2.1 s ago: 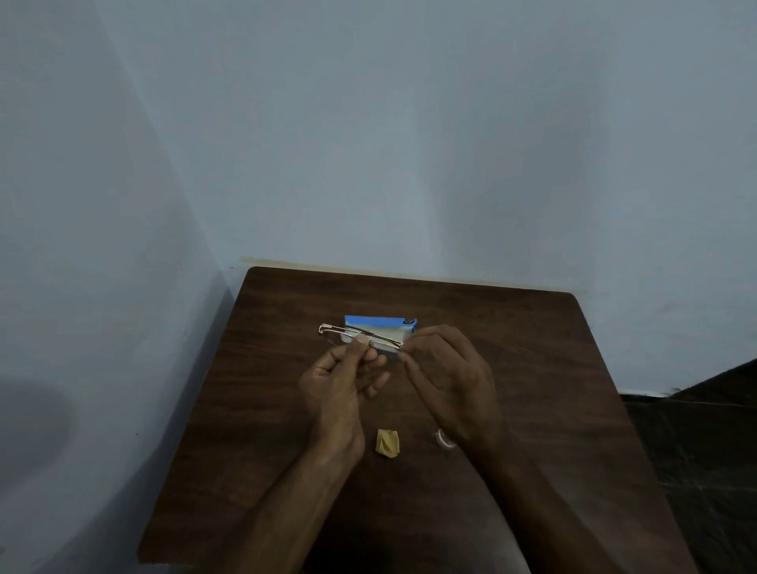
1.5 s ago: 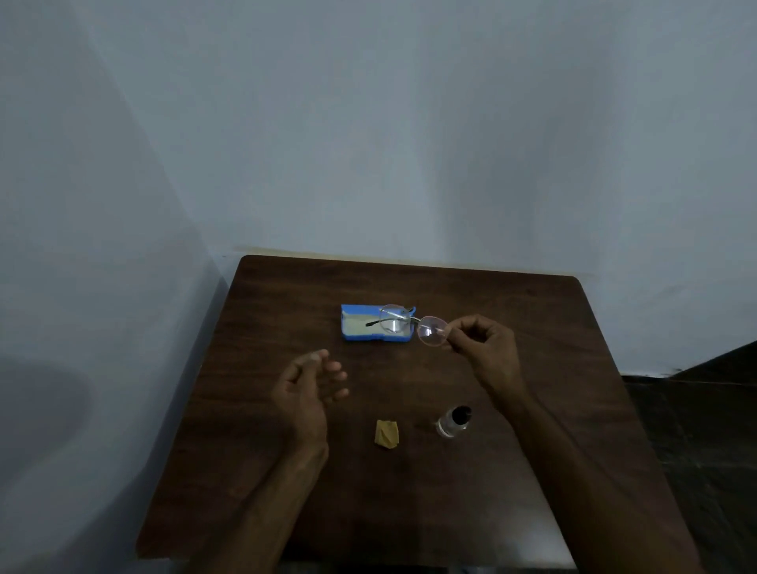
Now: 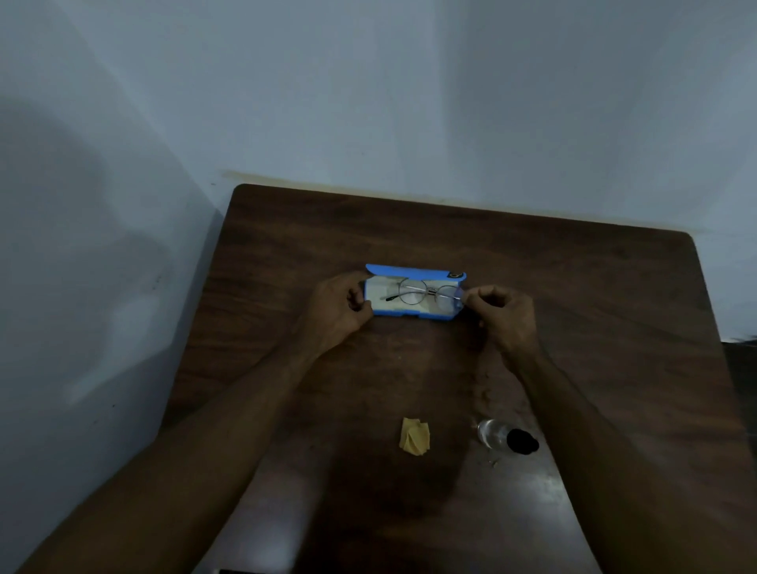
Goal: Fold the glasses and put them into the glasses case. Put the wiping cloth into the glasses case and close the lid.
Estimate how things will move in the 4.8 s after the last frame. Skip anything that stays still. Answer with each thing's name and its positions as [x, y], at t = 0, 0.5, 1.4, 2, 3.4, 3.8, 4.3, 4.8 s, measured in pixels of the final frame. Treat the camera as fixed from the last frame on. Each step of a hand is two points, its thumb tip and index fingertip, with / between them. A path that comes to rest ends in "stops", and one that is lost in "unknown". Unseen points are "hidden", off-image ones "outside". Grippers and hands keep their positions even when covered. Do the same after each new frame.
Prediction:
wire-frame glasses: [427, 293] [412, 294] [408, 295] [405, 295] [412, 295] stops
yellow wiping cloth: [414, 436] [414, 436] [414, 436] [414, 436] [391, 413] [390, 386] [413, 307] [411, 291]
left hand: [365, 307]/[365, 290] [370, 309]/[371, 271] [371, 310]/[366, 277] [362, 315]/[356, 276] [357, 403]/[382, 409] [377, 391]/[374, 379] [388, 307]/[388, 299] [390, 286]/[388, 285]
right hand: [466, 296]/[465, 299] [444, 290]/[442, 292] [449, 297]/[445, 296] [439, 314]/[434, 293] [413, 421]/[406, 418] [392, 403]/[408, 378] [425, 318]/[434, 307] [428, 297]/[434, 295]

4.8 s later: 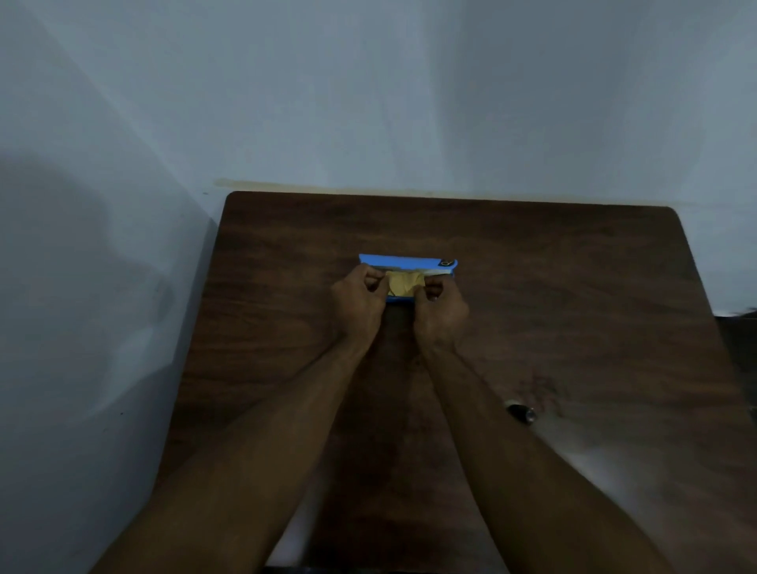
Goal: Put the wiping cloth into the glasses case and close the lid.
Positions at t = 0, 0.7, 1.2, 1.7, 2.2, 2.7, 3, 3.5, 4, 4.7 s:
blue glasses case: [407, 275] [407, 275] [407, 275] [407, 275] [407, 275] [408, 281] [406, 284] [404, 287] [399, 252] [391, 212]
left hand: [384, 278]/[381, 278] [383, 277]/[373, 279] [383, 279]/[375, 283] [384, 279]/[376, 282] [372, 288]/[370, 281] [366, 251]/[361, 269] [366, 277]/[358, 268] [365, 283]/[356, 259] [361, 254]/[348, 234] [354, 213]/[341, 196]
right hand: [421, 286]/[427, 284] [418, 290]/[427, 289] [417, 300]/[419, 273] [423, 301]/[423, 283] [477, 285]/[478, 285] [468, 258]/[456, 277] [452, 276]/[454, 283] [450, 286]/[457, 279] [447, 254]/[453, 252] [432, 225]/[439, 215]

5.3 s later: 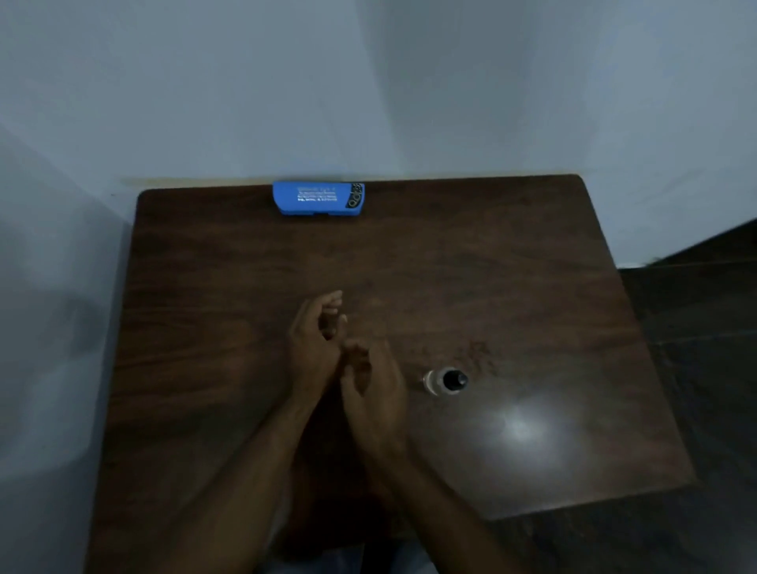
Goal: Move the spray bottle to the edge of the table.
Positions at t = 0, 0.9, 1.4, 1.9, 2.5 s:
clear spray bottle with black cap: [445, 381] [445, 381] [450, 387] [423, 250] [396, 186]
left hand: [345, 318]/[339, 295] [345, 354]/[345, 333] [346, 356]/[346, 335] [357, 271]/[333, 239] [355, 267]/[331, 240]
right hand: [345, 370]/[344, 348] [429, 407]/[465, 394] [434, 392]/[454, 385] [412, 267]/[431, 248] [397, 211]/[405, 197]

